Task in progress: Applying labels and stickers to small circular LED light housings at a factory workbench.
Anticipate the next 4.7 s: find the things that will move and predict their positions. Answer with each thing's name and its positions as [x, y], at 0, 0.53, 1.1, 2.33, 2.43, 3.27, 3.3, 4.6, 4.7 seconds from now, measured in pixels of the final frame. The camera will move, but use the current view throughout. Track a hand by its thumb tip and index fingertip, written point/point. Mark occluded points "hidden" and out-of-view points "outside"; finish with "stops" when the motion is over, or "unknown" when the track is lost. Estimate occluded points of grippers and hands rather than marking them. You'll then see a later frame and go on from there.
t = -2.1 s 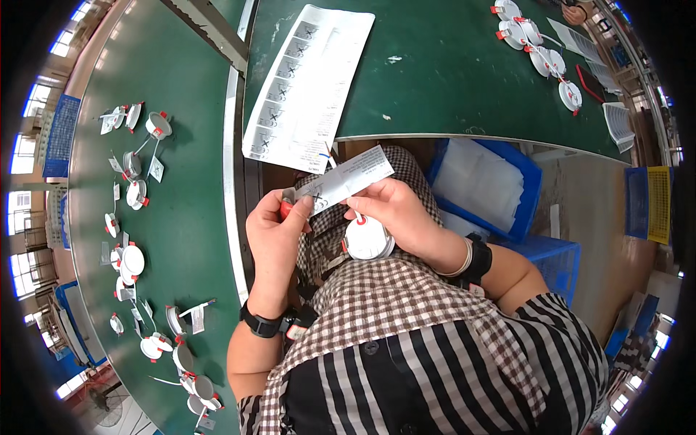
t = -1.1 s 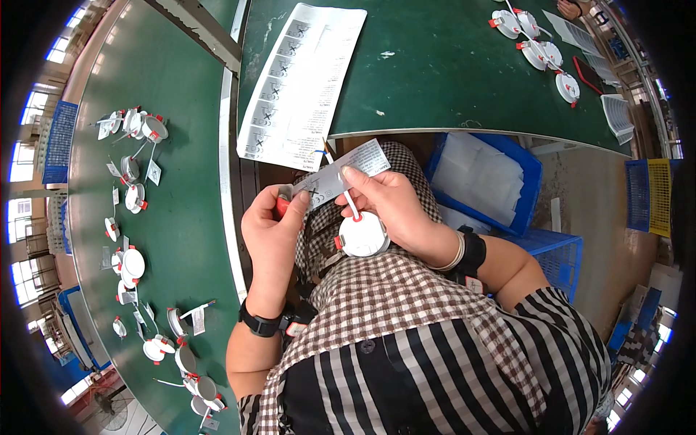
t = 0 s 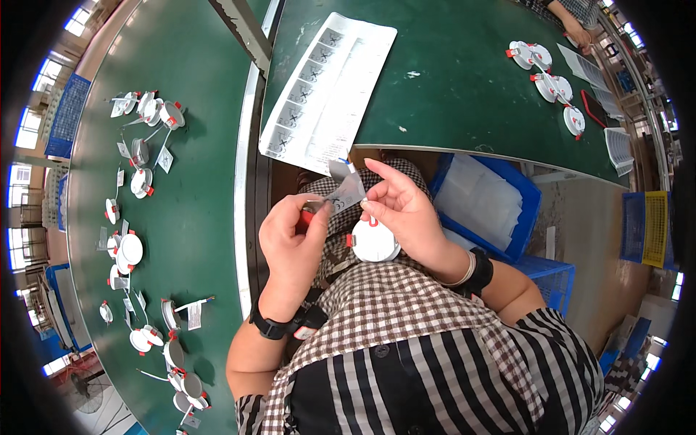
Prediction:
white round LED downlight with red clips and cable: [375, 239] [375, 242] [376, 242] [377, 233] [377, 231] [397, 220] [397, 220] [373, 230] [370, 229]
silver printed label: [346, 191] [382, 192] [367, 184] [366, 174] [366, 170] [388, 169] [385, 169] [354, 180] [353, 179]
small red-handled blade tool: [307, 214] [321, 214] [306, 208] [310, 206] [310, 204] [329, 193] [329, 193] [317, 203] [316, 202]
left hand: [324, 208]/[319, 203] [343, 211]/[336, 208] [330, 202]/[324, 200] [330, 198]/[317, 179] [333, 196]/[310, 163] [355, 190]/[347, 186] [355, 191]/[348, 189] [338, 196]/[301, 157] [337, 195]/[298, 157]
right hand: [366, 205]/[367, 165] [371, 207]/[362, 194] [365, 204]/[357, 198] [374, 181]/[385, 150] [379, 186]/[403, 144] [394, 192]/[402, 161] [393, 192]/[399, 165] [371, 182]/[362, 178] [370, 181]/[360, 179]

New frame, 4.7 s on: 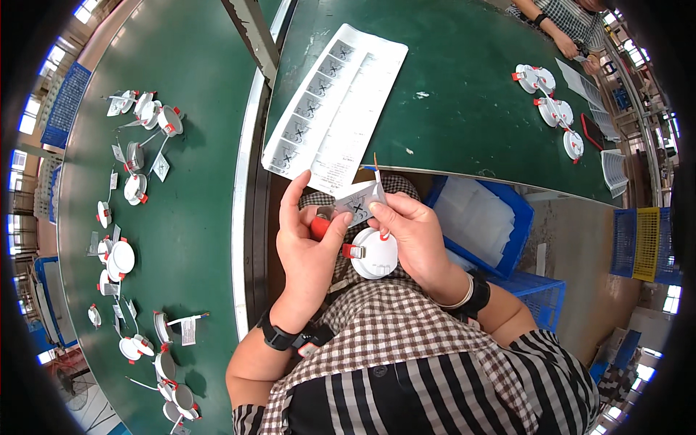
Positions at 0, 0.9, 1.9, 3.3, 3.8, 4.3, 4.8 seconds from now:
silver printed label: [359, 202] [349, 207] [346, 206] [357, 196] [360, 191] [359, 191] [370, 187]
small red-handled blade tool: [320, 224] [314, 219] [309, 220] [323, 207] [304, 208] [321, 217] [347, 248]
left hand: [341, 218]/[303, 177] [339, 215]/[296, 173] [335, 214]/[294, 173] [352, 201]/[343, 203] [328, 193]/[328, 193] [352, 208]/[345, 199] [374, 258]/[367, 233]
right hand: [376, 205]/[366, 202] [372, 206]/[362, 211] [367, 206]/[357, 206] [374, 201]/[367, 201] [381, 195]/[375, 196] [382, 196]/[376, 198] [404, 163]/[384, 169]

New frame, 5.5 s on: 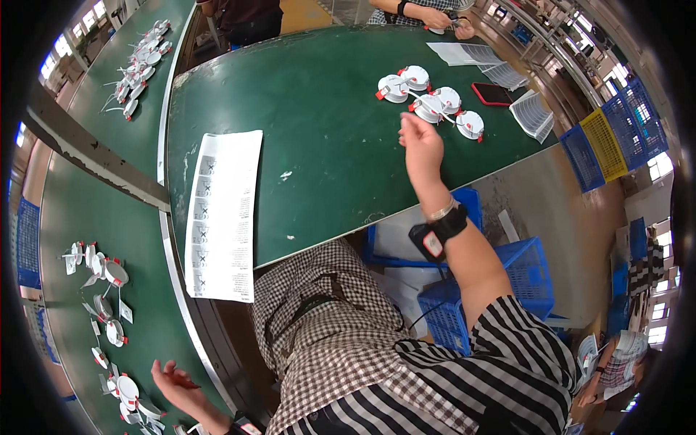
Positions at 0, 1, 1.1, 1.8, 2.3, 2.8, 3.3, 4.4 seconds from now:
white round LED downlight with red clips and cable: [393, 88] [318, 171] [316, 170] [302, 167] [302, 167] [302, 167] [302, 167] [296, 279]
silver printed label: hidden hidden hidden hidden hidden [260, 238] [259, 268] [283, 312]
small red-handled blade tool: hidden [191, 294] [200, 296] [197, 183] [197, 183] [206, 219] [225, 276] [221, 342]
left hand: [153, 368]/[155, 359] [198, 286]/[188, 285] [205, 288]/[196, 289] [194, 186]/[189, 187] [198, 184]/[190, 189] [247, 254]/[233, 252] [227, 276]/[215, 279] [237, 332]/[234, 333]
right hand: [406, 120]/[402, 117] [342, 134]/[334, 144] [344, 138]/[337, 147] [217, 210]/[212, 176] [216, 206]/[213, 175] [209, 154]/[227, 162] [267, 265]/[268, 252] [280, 250]/[265, 243]

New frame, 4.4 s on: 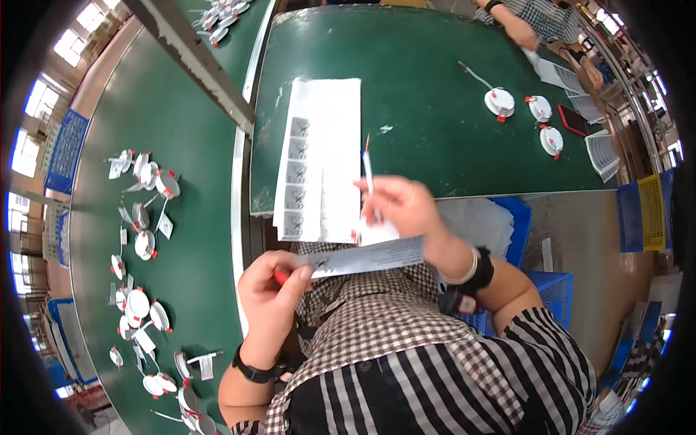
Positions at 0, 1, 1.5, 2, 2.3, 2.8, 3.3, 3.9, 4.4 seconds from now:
white round LED downlight with red clips and cable: [376, 232] [369, 290] [369, 289] [366, 288] [364, 281] stops
silver printed label: [361, 259] [348, 236] [347, 237] [330, 244] [332, 243] [338, 239] [336, 239] stops
small red-handled blade tool: [282, 275] [294, 265] [292, 265] [294, 268] [297, 265] [309, 265] [304, 262] stops
left hand: [304, 268]/[300, 269] [312, 256]/[312, 261] [311, 256]/[310, 261] [314, 259]/[311, 264] [317, 255]/[314, 259] [329, 254]/[310, 232] [324, 252]/[285, 220] [321, 255]/[276, 222] [320, 255]/[273, 222]
right hand: [371, 198]/[355, 188] [357, 256]/[345, 247] [357, 253]/[345, 252] [356, 236]/[353, 222] [360, 241]/[352, 232] [354, 236]/[346, 233] [354, 237]/[347, 237] stops

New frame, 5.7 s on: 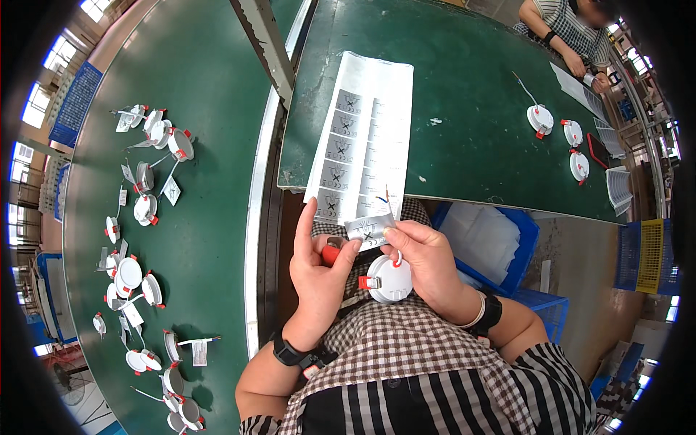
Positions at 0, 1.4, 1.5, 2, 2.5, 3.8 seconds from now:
small red-handled blade tool: [331, 251] [332, 250] [333, 249] [312, 242] [333, 233] [324, 224]
left hand: [356, 243]/[310, 202] [357, 242]/[314, 201] [355, 241]/[314, 200] [334, 230]/[333, 219] [363, 228]/[358, 228] [355, 225]/[349, 206]

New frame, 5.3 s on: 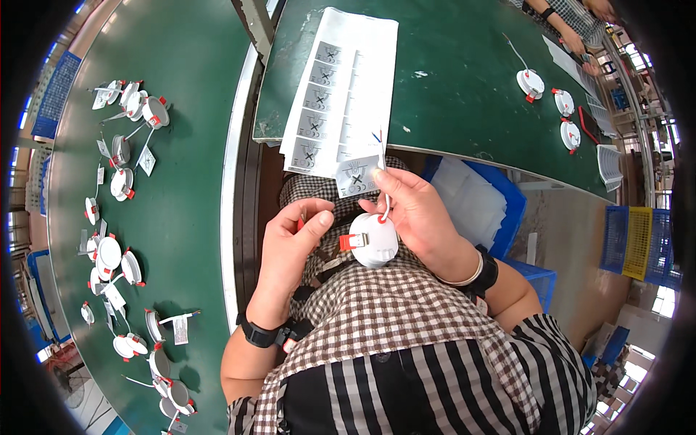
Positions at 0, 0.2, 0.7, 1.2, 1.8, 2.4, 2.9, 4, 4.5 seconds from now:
white round LED downlight with red clips and cable: [373, 240] [371, 241] [372, 239] [364, 182] [378, 172] [399, 203] [397, 224] [386, 241] [515, 262]
silver printed label: [358, 176] [356, 176] [367, 174] [360, 293] [375, 292] [401, 148] [391, 171] [387, 174] [542, 244]
small red-handled blade tool: [301, 222] [325, 229] [335, 232] [310, 220] [321, 212] [350, 200] [329, 170] [335, 187] hidden
left hand: [328, 213]/[327, 205] [357, 236]/[349, 213] [366, 240]/[359, 224] [338, 211]/[321, 164] [349, 198]/[336, 142] [390, 208]/[374, 169] [367, 172]/[361, 154] [365, 182]/[362, 187] [308, 183]/[307, 190]
right hand: [379, 175]/[368, 174] [378, 176]/[368, 176] [396, 146]/[379, 144] [373, 232]/[370, 229] [395, 225]/[383, 224] [413, 172]/[406, 163] [409, 178]/[401, 182] [406, 179]/[395, 180] [544, 252]/[538, 252]

